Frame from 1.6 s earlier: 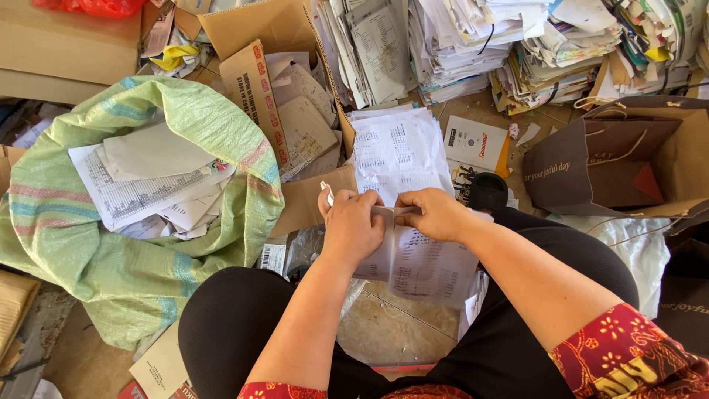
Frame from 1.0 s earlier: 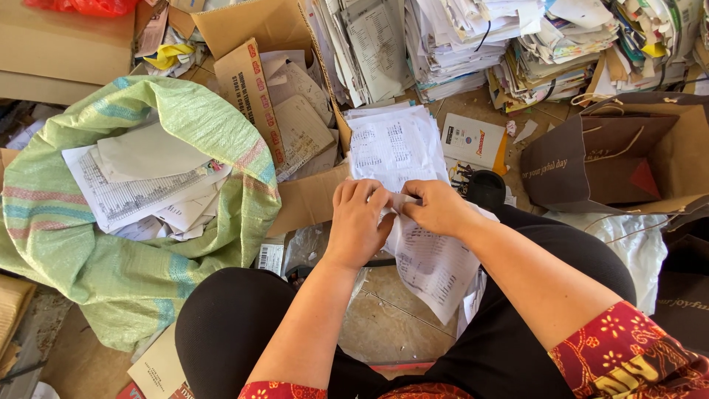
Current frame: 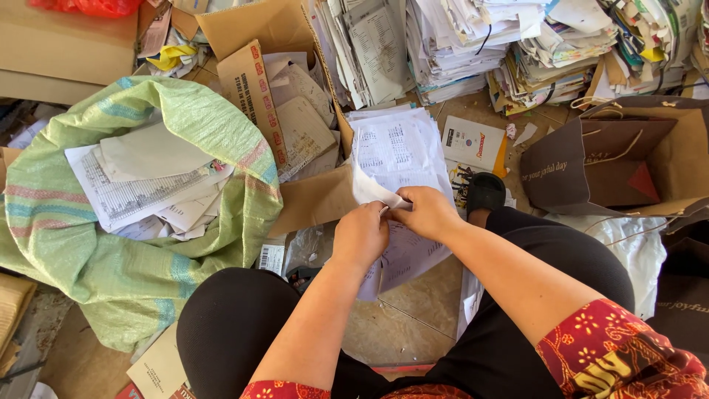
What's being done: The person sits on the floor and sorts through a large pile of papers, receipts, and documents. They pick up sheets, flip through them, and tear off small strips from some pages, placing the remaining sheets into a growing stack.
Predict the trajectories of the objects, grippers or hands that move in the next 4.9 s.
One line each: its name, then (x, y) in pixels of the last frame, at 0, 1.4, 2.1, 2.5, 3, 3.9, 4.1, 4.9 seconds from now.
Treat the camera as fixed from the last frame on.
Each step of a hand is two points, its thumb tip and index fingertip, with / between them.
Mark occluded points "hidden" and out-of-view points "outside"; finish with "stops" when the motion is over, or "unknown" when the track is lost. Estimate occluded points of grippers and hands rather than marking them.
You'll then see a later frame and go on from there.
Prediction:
handwritten white ledger sheet: (399, 219) (429, 221) (359, 203) (378, 195) (415, 195) (419, 188) (416, 186) (413, 183)
folded bunch of handwritten notebook pages: (374, 260) (353, 240) (379, 256) (374, 257) (385, 259) (391, 245) (393, 251) (401, 250)
left hand: (380, 220)/(384, 220) (371, 243)/(375, 242) (361, 223)/(365, 228) (380, 223)/(373, 236) (396, 232)/(388, 241) (405, 222)/(398, 208) (396, 224)/(397, 212) (402, 228)/(393, 224)
right hand: (394, 211)/(398, 209) (412, 217)/(402, 202) (417, 244)/(408, 201) (388, 227)/(390, 212) (399, 231)/(396, 209) (398, 206)/(405, 206) (399, 204)/(405, 211) (392, 209)/(402, 210)

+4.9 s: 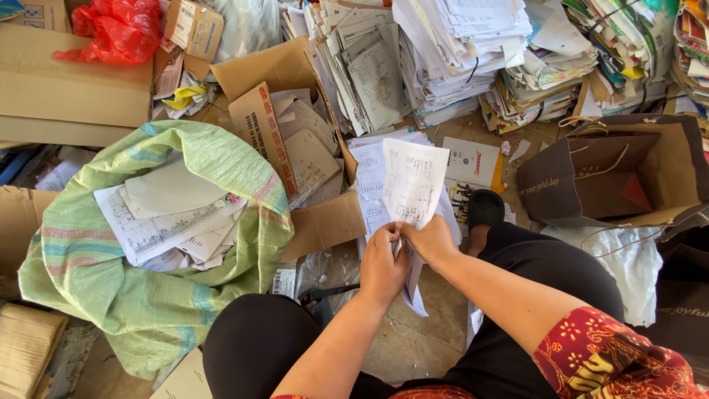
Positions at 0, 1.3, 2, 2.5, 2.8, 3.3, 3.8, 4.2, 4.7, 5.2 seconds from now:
folded bunch of handwritten notebook pages: (405, 266) (375, 276) (373, 292) (376, 294) (376, 294) (374, 285) (403, 252) (400, 261) (402, 250) (396, 250)
left hand: (406, 244)/(397, 241) (399, 244)/(394, 243) (404, 265)/(399, 264) (406, 266)/(400, 266) (406, 266)/(399, 267) (398, 254)/(391, 254) (361, 217)/(371, 227) (378, 216)/(376, 209) (377, 211)/(383, 192) (369, 212)/(377, 192)
right hand: (396, 227)/(405, 227) (403, 232)/(403, 226) (413, 197)/(417, 185) (440, 196)/(442, 180) (437, 196)/(439, 184) (434, 185)/(445, 171) (413, 219)/(399, 228) (388, 256)/(390, 223) (389, 257)/(389, 216) (386, 256)/(384, 214)

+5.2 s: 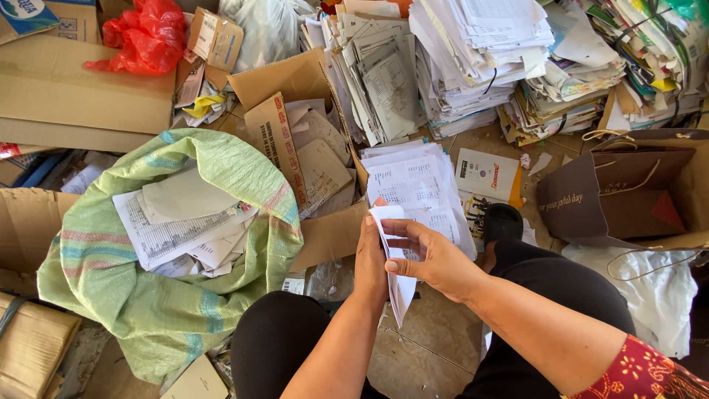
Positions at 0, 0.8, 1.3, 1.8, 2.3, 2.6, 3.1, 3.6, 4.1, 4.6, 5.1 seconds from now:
folded bunch of handwritten notebook pages: (394, 260) (399, 255) (412, 255) (413, 238) (403, 233) (400, 231) (407, 238) (398, 237) (396, 235) (394, 231) (392, 230)
left hand: (367, 221)/(377, 200) (392, 226)/(393, 208) (369, 225)/(378, 210) (395, 232)/(400, 209) (389, 228)/(392, 204) (382, 221)/(390, 233) (392, 223)/(394, 233) (382, 226)/(387, 230) (388, 230)/(394, 220) (415, 244)/(393, 224) (401, 243)/(387, 224)
right hand: (382, 267)/(382, 224) (407, 247)/(392, 206) (383, 263)/(386, 220) (399, 244)/(401, 200) (389, 262)/(394, 209) (387, 255)/(396, 209) (400, 240)/(399, 206) (404, 233)/(397, 208) (407, 232)/(400, 204) (407, 235)/(402, 202) (400, 260)/(395, 204)

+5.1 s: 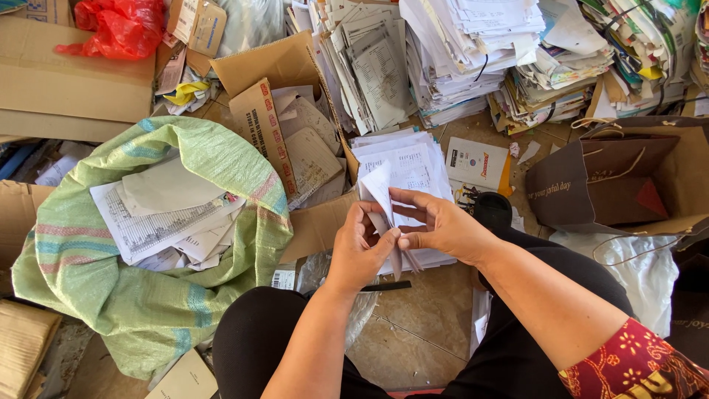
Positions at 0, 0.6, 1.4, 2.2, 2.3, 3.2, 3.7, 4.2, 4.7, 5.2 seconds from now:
folded bunch of handwritten notebook pages: (388, 218) (386, 220) (386, 225) (388, 225) (389, 225) (398, 227) (398, 259) (386, 245) (378, 248) (396, 256)
handwritten white lined sheet: hidden hidden hidden hidden hidden (431, 224) (433, 256) (444, 267) (445, 272) (422, 229)
left hand: (396, 231)/(382, 212) (388, 233)/(378, 214) (385, 235)/(379, 212) (386, 234)/(378, 211) (389, 234)/(381, 211) (375, 236)/(370, 232) (378, 260)/(384, 256) (386, 246)/(386, 245) (403, 261)/(401, 223) (402, 247)/(402, 240)
right hand: (396, 248)/(390, 193) (406, 229)/(399, 202) (394, 247)/(395, 222) (399, 240)/(398, 224) (407, 238)/(397, 219) (434, 223)/(425, 217) (418, 244)/(413, 233) (416, 230)/(411, 229) (418, 229)/(410, 225) (414, 216)/(410, 217)

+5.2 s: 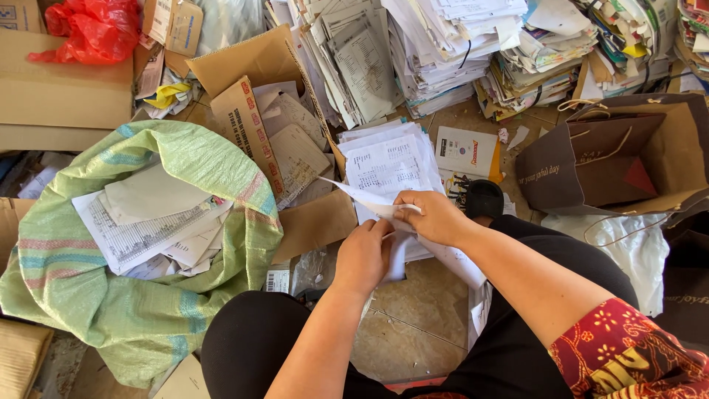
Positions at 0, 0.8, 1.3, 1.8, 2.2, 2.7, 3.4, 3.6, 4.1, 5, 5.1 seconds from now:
folded bunch of handwritten notebook pages: (385, 253) (374, 281) (377, 282) (369, 280) (374, 285) (373, 279) (368, 252) (377, 250) (386, 246) (382, 246) (381, 255)
handwritten white lined sheet: (410, 224) (417, 266) (419, 270) (421, 263) (416, 250) (419, 248) (368, 190) (374, 194) (380, 191) (366, 189) (358, 182)
left hand: (390, 243)/(390, 236) (397, 248)/(391, 237) (397, 244)/(392, 234) (392, 234)/(387, 230) (397, 231)/(393, 226) (394, 235)/(390, 227) (326, 192)/(323, 212) (341, 196)/(342, 210) (381, 267)/(383, 247) (396, 229)/(383, 229) (402, 234)/(382, 227)
right hand: (401, 211)/(398, 212) (402, 232)/(388, 227) (409, 225)/(392, 215) (397, 232)/(391, 212) (393, 224)/(387, 212) (393, 232)/(392, 216) (415, 186)/(386, 173) (401, 207)/(401, 194) (413, 205)/(416, 202) (389, 215)/(396, 204) (384, 220)/(389, 211)

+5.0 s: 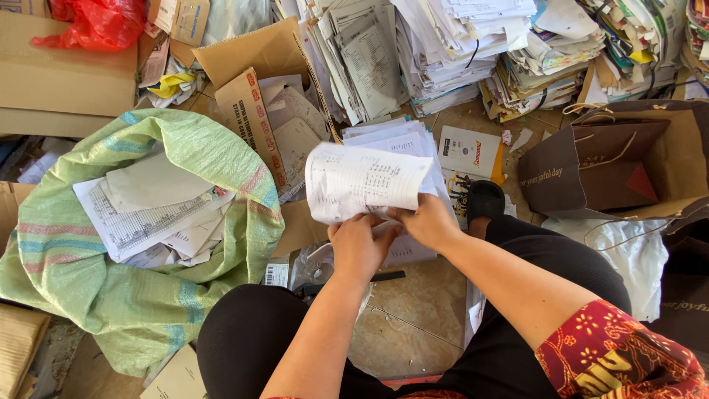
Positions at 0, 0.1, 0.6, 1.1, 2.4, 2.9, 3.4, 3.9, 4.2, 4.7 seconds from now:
folded bunch of handwritten notebook pages: (382, 244) (382, 253) (390, 254) (382, 254) (384, 260) (384, 274) (386, 293) (372, 286) (370, 292) (345, 306)
handwritten white lined sheet: (368, 186) (360, 179) (351, 190) (347, 196) (343, 189) (369, 203) (377, 217) (407, 230) (408, 227) (443, 212)
left hand: (397, 228)/(384, 227) (404, 232)/(383, 225) (415, 247)/(377, 199) (385, 247)/(383, 204) (380, 236)/(380, 208) (380, 247)/(382, 229) (377, 265)/(380, 259) (374, 250)/(381, 247) (376, 247)/(382, 249) (335, 254)/(351, 223)
right hand: (391, 213)/(398, 202) (385, 218)/(390, 209) (396, 218)/(386, 211) (399, 218)/(389, 213) (384, 222)/(382, 214) (391, 233)/(387, 224) (395, 251)/(389, 241) (396, 243)/(388, 232) (396, 244)/(388, 232) (433, 198)/(447, 170)

